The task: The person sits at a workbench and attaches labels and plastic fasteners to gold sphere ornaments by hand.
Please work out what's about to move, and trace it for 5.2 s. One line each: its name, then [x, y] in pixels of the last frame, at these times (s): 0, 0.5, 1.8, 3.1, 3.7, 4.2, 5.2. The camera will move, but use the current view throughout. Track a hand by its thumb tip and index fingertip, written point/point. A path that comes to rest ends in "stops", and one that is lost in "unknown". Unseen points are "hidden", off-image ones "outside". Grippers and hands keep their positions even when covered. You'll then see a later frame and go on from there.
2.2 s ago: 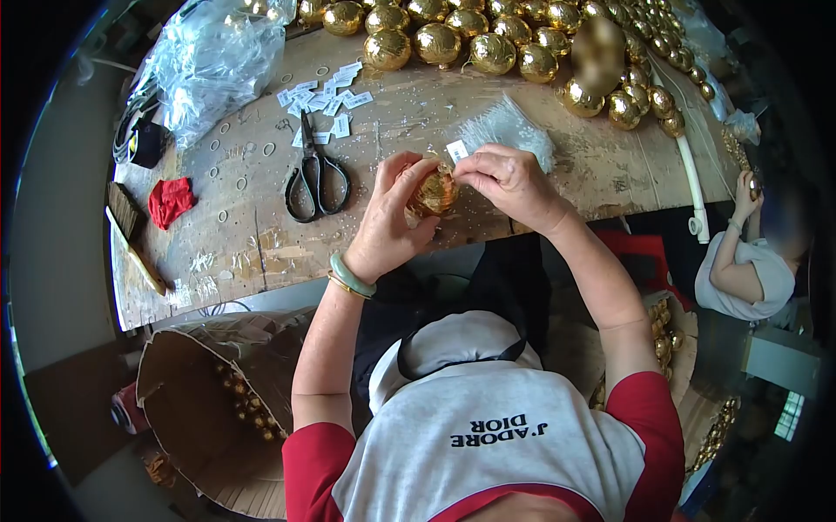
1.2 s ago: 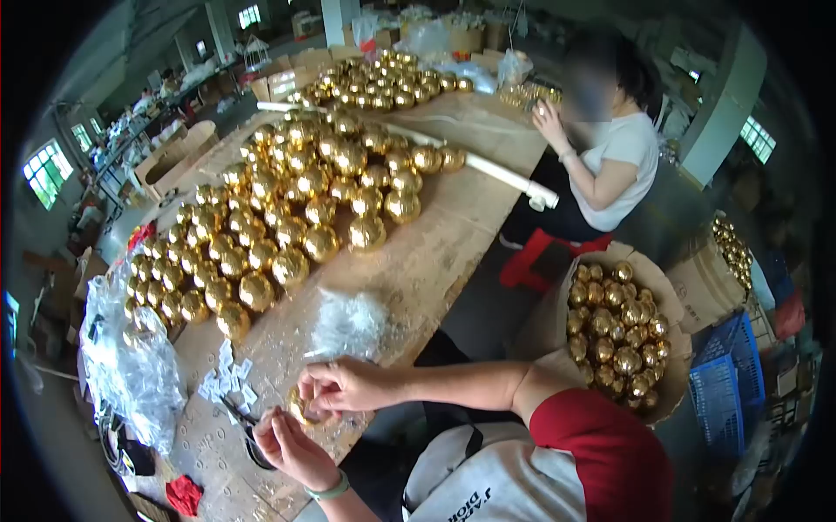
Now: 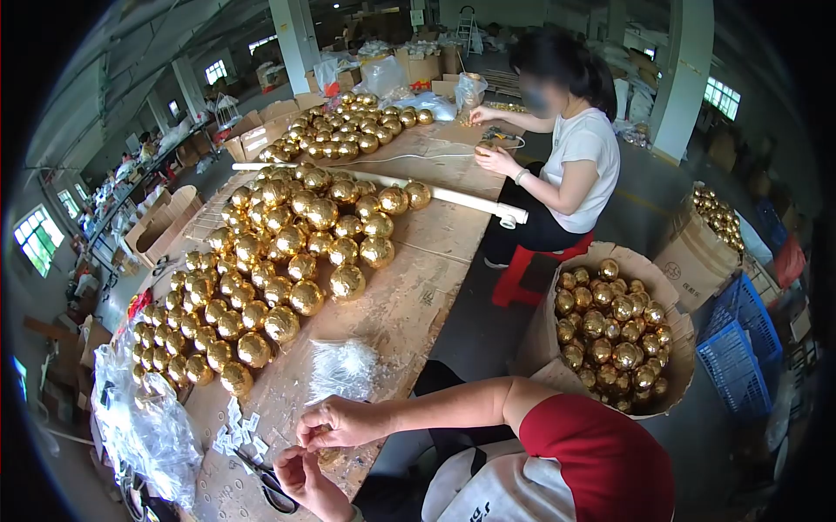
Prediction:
gold sphere ornament: [328, 453] [313, 443] hidden hidden hidden hidden hidden
small white label: hidden hidden hidden hidden [271, 459] [377, 439] [323, 438]
left hand: [304, 454]/[296, 449] [312, 451]/[299, 446] [252, 495]/[241, 492] [268, 454]/[257, 442] [267, 465]/[260, 462] [370, 440]/[373, 437] [320, 443]/[319, 442]
right hand: [310, 447]/[308, 442] [320, 452]/[313, 444] [332, 425]/[325, 421] [371, 388]/[366, 381] [406, 366]/[407, 365] [392, 432]/[389, 430] [341, 428]/[337, 427]

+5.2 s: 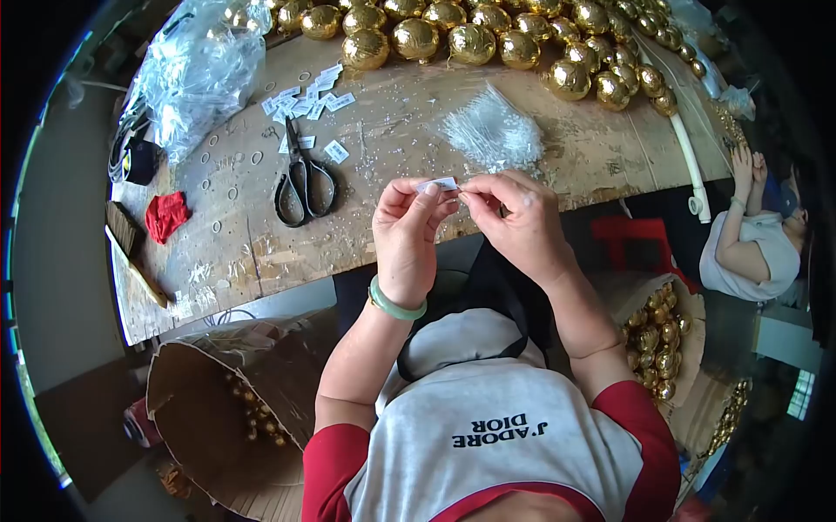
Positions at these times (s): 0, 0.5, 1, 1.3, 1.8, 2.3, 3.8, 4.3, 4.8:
gold sphere ornament: [366, 50] [366, 50] [366, 50] [366, 50] [366, 50] [374, 53] [380, 143] [393, 144] [393, 144]
small white label: [439, 184] [440, 194] [435, 208] [427, 201] [450, 164] [468, 134] [411, 165] hidden hidden
clear plastic fastener: [460, 191] [456, 191] [444, 194] [432, 185] [430, 142] [465, 143] [419, 170] [428, 167] [438, 162]
left hand: [429, 187]/[429, 184] [433, 198]/[431, 196] [421, 194]/[432, 183] [425, 189]/[424, 183] [424, 135]/[414, 112] [384, 71]/[370, 33] [403, 178]/[407, 153] [379, 150]/[379, 151] [430, 174]/[431, 165]
right hand: [474, 193]/[473, 187] [463, 198]/[469, 201] [455, 201]/[456, 196] [438, 190]/[433, 171] [437, 150]/[433, 153] [470, 146]/[468, 146] [423, 177]/[417, 173] [448, 191]/[451, 184] [446, 167]/[446, 157]

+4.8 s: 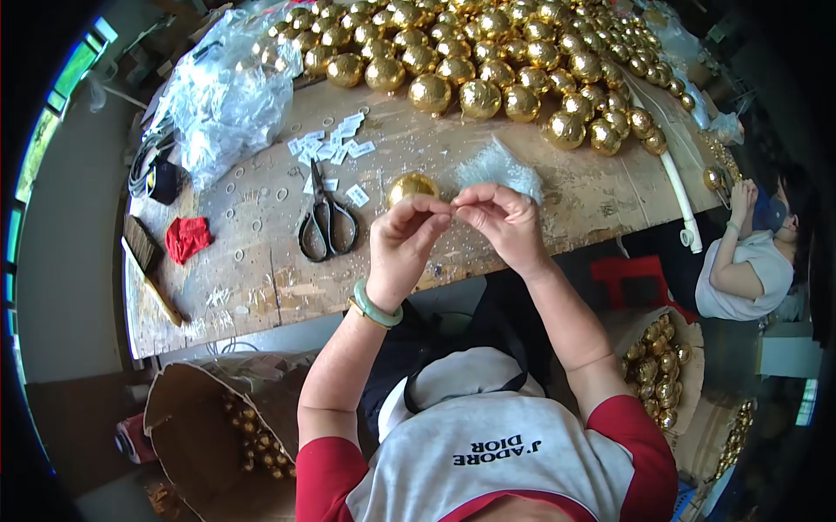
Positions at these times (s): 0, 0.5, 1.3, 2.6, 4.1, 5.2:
small white label: [357, 194] [357, 194] [357, 194] [357, 194] hidden [516, 261]
clear plastic fastener: [453, 209] [450, 214] [447, 224] hidden hidden hidden
left hand: [446, 218]/[447, 211] [442, 216]/[441, 209] [443, 227]/[440, 220] [306, 242]/[294, 223] [368, 195]/[359, 179] [503, 251]/[511, 255]
right hand: [460, 213]/[460, 204] [455, 219]/[459, 211] [452, 225]/[453, 217] [466, 231]/[464, 225] [555, 221]/[557, 220] [539, 237]/[541, 239]

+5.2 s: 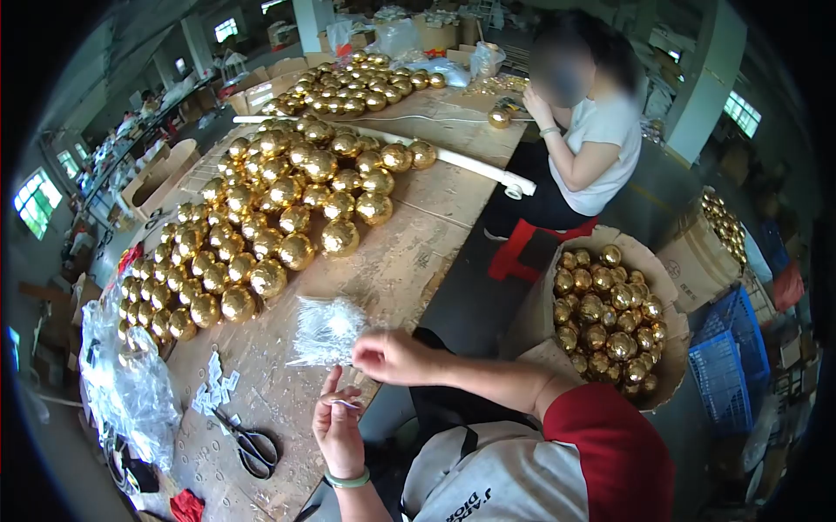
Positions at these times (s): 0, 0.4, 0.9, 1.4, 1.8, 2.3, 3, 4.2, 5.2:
gold sphere ornament: [238, 303] [238, 303] [238, 303] [238, 303] [238, 303] [238, 303] [238, 303] [287, 401] [283, 408]
small white label: [345, 403] [357, 418] [333, 416] [315, 417] hidden hidden hidden hidden [293, 416]
clear plastic fastener: hidden [332, 396] [323, 407] [314, 418] [315, 417] [320, 417] [316, 377] [308, 398] [301, 412]
left hand: [337, 401]/[346, 397] [349, 415]/[360, 418] [334, 422]/[333, 412] [322, 421]/[311, 411] [320, 428]/[306, 416] [324, 422]/[322, 418] [304, 377]/[301, 373] [297, 412]/[268, 389] [287, 427]/[285, 425]
right hand: [360, 361]/[363, 361] [339, 395]/[331, 390] [328, 395]/[323, 394] [319, 413]/[314, 410] [319, 411]/[315, 412] [329, 424]/[316, 412] [324, 373]/[323, 375] [314, 393]/[311, 391] [296, 425]/[294, 417]

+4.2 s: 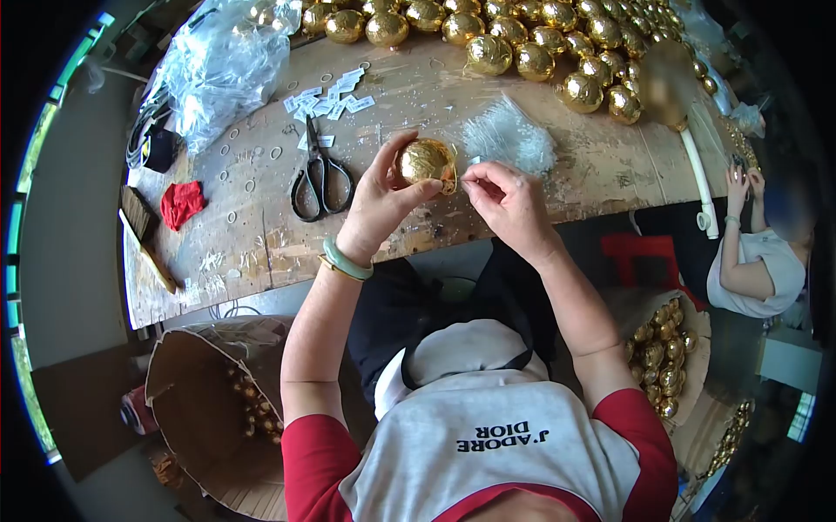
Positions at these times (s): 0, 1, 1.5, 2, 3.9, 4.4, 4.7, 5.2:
gold sphere ornament: [425, 164] [428, 165] [445, 170] [437, 181] hidden hidden hidden hidden
gold sphere ornament: [387, 30] [387, 30] [387, 30] [387, 30] [387, 30] [387, 30] [389, 27] [404, 71]
clear plastic fastener: [458, 180] [454, 187] [451, 191] [452, 198] hidden hidden hidden hidden
left hand: [437, 183]/[419, 135] [420, 188]/[423, 183] [419, 180]/[422, 175] [444, 207]/[443, 201] unknown
right hand: [471, 181]/[470, 177] [439, 193]/[443, 184] [472, 205]/[467, 198] [459, 205]/[464, 192] unknown

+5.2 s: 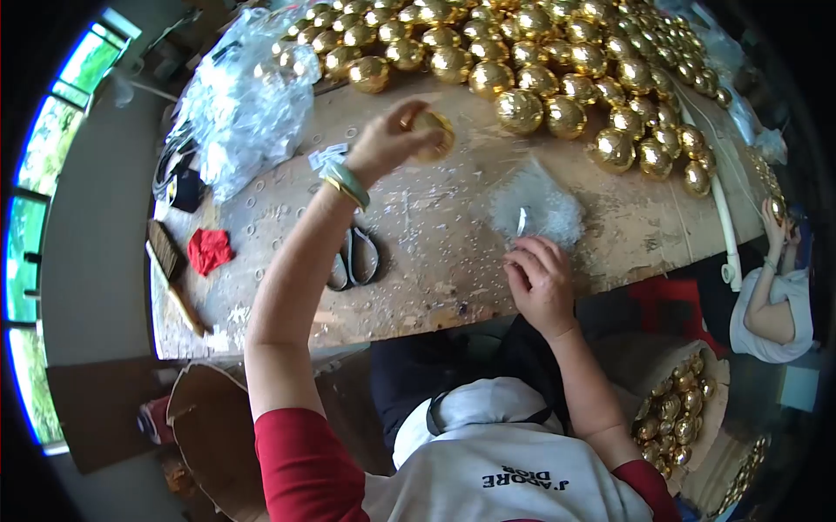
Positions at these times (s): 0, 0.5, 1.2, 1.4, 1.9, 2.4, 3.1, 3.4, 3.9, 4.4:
gold sphere ornament: [431, 136] [465, 227] stops
small white label: hidden hidden hidden [376, 276] [449, 326] [491, 339] [518, 376] [506, 374] [502, 293] [506, 301]
clear plastic fastener: hidden hidden hidden hidden hidden hidden hidden [492, 340] [504, 322] [515, 302]
left hand: [436, 136]/[428, 107] [400, 162]/[391, 149] [361, 209]/[362, 205] [377, 285]/[374, 267] [451, 329]/[451, 321] [494, 342]/[493, 344] [519, 371]/[520, 373] [507, 369]/[508, 372] [497, 306]/[503, 295] [509, 309]/[510, 289]
right hand: [514, 265]/[515, 258] [513, 269]/[514, 262] [554, 280]/[564, 265] [538, 280]/[550, 268] [527, 264]/[537, 262] [574, 294]/[579, 295] [528, 349]/[515, 335] [504, 347]/[499, 344] [540, 310]/[538, 294] [525, 304]/[526, 300]

